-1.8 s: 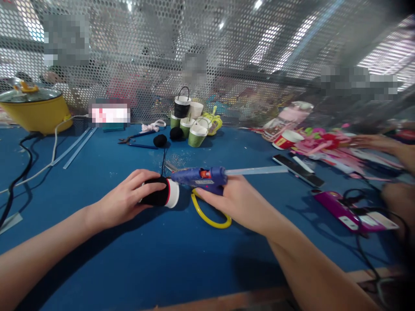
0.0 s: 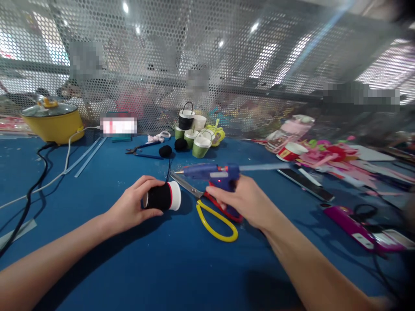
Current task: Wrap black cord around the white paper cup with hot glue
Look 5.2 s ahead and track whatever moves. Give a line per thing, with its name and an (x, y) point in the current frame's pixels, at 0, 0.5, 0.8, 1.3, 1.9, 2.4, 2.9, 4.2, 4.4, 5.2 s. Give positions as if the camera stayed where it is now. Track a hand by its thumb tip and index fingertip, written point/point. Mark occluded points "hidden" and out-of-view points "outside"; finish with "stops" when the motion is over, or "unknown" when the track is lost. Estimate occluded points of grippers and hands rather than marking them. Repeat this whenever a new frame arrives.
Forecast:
white paper cup wrapped in black cord: (163, 197) (165, 196) (169, 201) (171, 207) (174, 216) (175, 216) (176, 214) (167, 207) (167, 206) (171, 215)
blue hot glue gun: (213, 175) (195, 169) (204, 175) stops
left hand: (162, 208)/(165, 185) (160, 206)/(167, 185) (159, 209)/(172, 194) (164, 218)/(173, 192) (169, 233)/(175, 199) (168, 229)/(176, 201) (165, 224)/(177, 208) (168, 220)/(166, 192) (168, 217)/(167, 192) (171, 228)/(177, 200)
right hand: (206, 186)/(213, 192) (193, 167)/(198, 174) (166, 168)/(164, 190) (172, 179)/(176, 184) (177, 177)/(183, 186) (170, 186)/(180, 193) (170, 187)/(181, 192) (172, 181)/(179, 192) (172, 183)/(178, 193) (167, 171)/(170, 177)

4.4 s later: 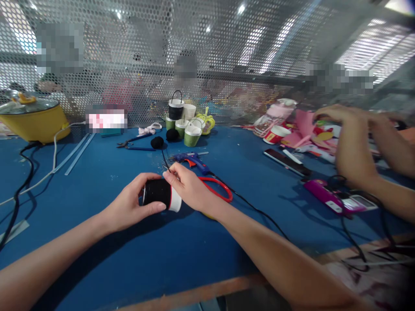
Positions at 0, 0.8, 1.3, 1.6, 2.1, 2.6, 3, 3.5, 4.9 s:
white paper cup wrapped in black cord: (161, 194) (166, 201) (163, 195) (160, 192) (154, 184) (153, 184) (153, 184) (156, 187) (159, 189)
blue hot glue gun: (193, 161) (193, 161) (190, 157) (201, 150) (201, 172) (198, 181) (197, 184) (199, 176) (198, 172)
left hand: (163, 203)/(161, 180) (166, 212)/(170, 187) (163, 205)/(165, 181) (161, 202)/(163, 179) (155, 194)/(156, 173) (155, 193)/(155, 172) (155, 192)/(155, 172) (155, 196)/(158, 175) (155, 199)/(161, 181)
right hand: (164, 172)/(172, 180) (159, 160)/(163, 166) (195, 165)/(195, 161) (198, 163)/(201, 163) (194, 183)/(198, 191) (195, 190)/(194, 193) (195, 190)/(201, 199) (196, 186)/(196, 191) (194, 182)/(202, 192)

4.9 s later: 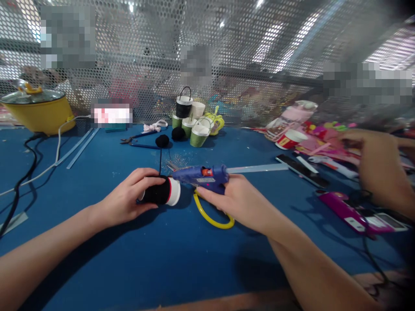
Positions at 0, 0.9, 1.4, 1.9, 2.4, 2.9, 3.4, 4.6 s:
white paper cup wrapped in black cord: (161, 191) (156, 184) (156, 184) (160, 189) (162, 188) (163, 190) (165, 197) (170, 201)
blue hot glue gun: (204, 176) (206, 185) (206, 184) (203, 175) (200, 161) (195, 156) (205, 162) (205, 162)
left hand: (156, 200)/(164, 182) (157, 196)/(158, 173) (157, 195)/(158, 172) (157, 198)/(163, 179) (156, 199)/(163, 180) (158, 201)/(165, 181) (163, 210)/(170, 180) (166, 219)/(171, 188)
right hand: (199, 186)/(208, 197) (202, 197)/(213, 209) (202, 194)/(211, 206) (198, 184)/(205, 195) (195, 172)/(202, 176) (193, 155)/(198, 163) (163, 168)/(167, 170) (165, 175)/(174, 179)

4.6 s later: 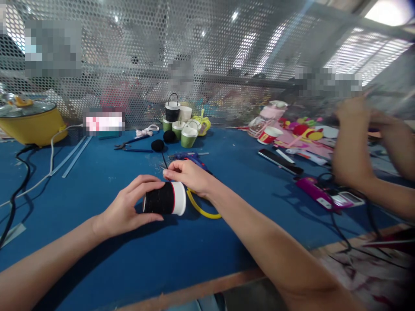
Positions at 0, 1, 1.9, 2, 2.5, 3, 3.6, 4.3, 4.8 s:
white paper cup wrapped in black cord: (165, 198) (159, 190) (163, 198) (162, 197) (158, 192) (153, 188) (153, 189) (155, 192) (157, 194)
blue hot glue gun: (191, 159) (191, 159) (190, 157) (190, 159) (199, 156) (195, 177) (196, 178) (198, 178) (200, 177)
ball of black cord: (158, 145) (158, 147) (164, 152) stops
left hand: (162, 214)/(165, 186) (159, 197)/(158, 178) (162, 211)/(165, 185) (160, 210)/(164, 184) (155, 204)/(160, 181) (153, 196)/(153, 175) (154, 197)/(154, 176) (153, 201)/(158, 180) (151, 202)/(159, 183)
right hand: (159, 175)/(168, 178) (159, 171)/(164, 175) (191, 159)/(192, 160) (194, 165)/(194, 163) (196, 168)/(201, 173) (192, 188)/(192, 193) (195, 189)/(202, 199) (195, 187)/(200, 196) (195, 186)/(204, 197)

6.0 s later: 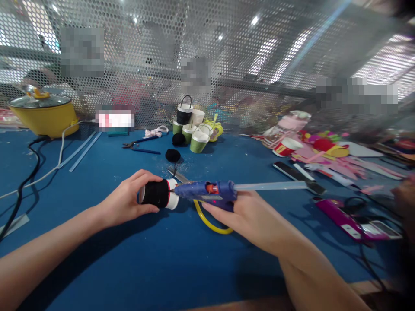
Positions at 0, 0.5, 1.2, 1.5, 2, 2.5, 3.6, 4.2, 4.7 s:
white paper cup wrapped in black cord: (160, 194) (162, 196) (167, 193) (170, 201) (168, 204) (172, 209) (169, 188) (172, 200) (178, 213)
blue hot glue gun: (209, 191) (202, 182) (201, 167) (221, 175) stops
left hand: (158, 204)/(162, 181) (157, 207)/(165, 184) (159, 204)/(168, 185) (160, 209)/(175, 194) (166, 219)/(170, 188) (165, 225)/(173, 194) (172, 190)/(169, 177) (172, 210)/(172, 187) (174, 224)/(181, 196)
right hand: (205, 203)/(216, 217) (198, 192)/(208, 203) (202, 164)/(207, 175) (170, 170)/(162, 185) (178, 166)/(183, 173) (172, 176)/(179, 181) (175, 168)/(181, 176) (173, 176)/(177, 181) (168, 177)/(172, 183)

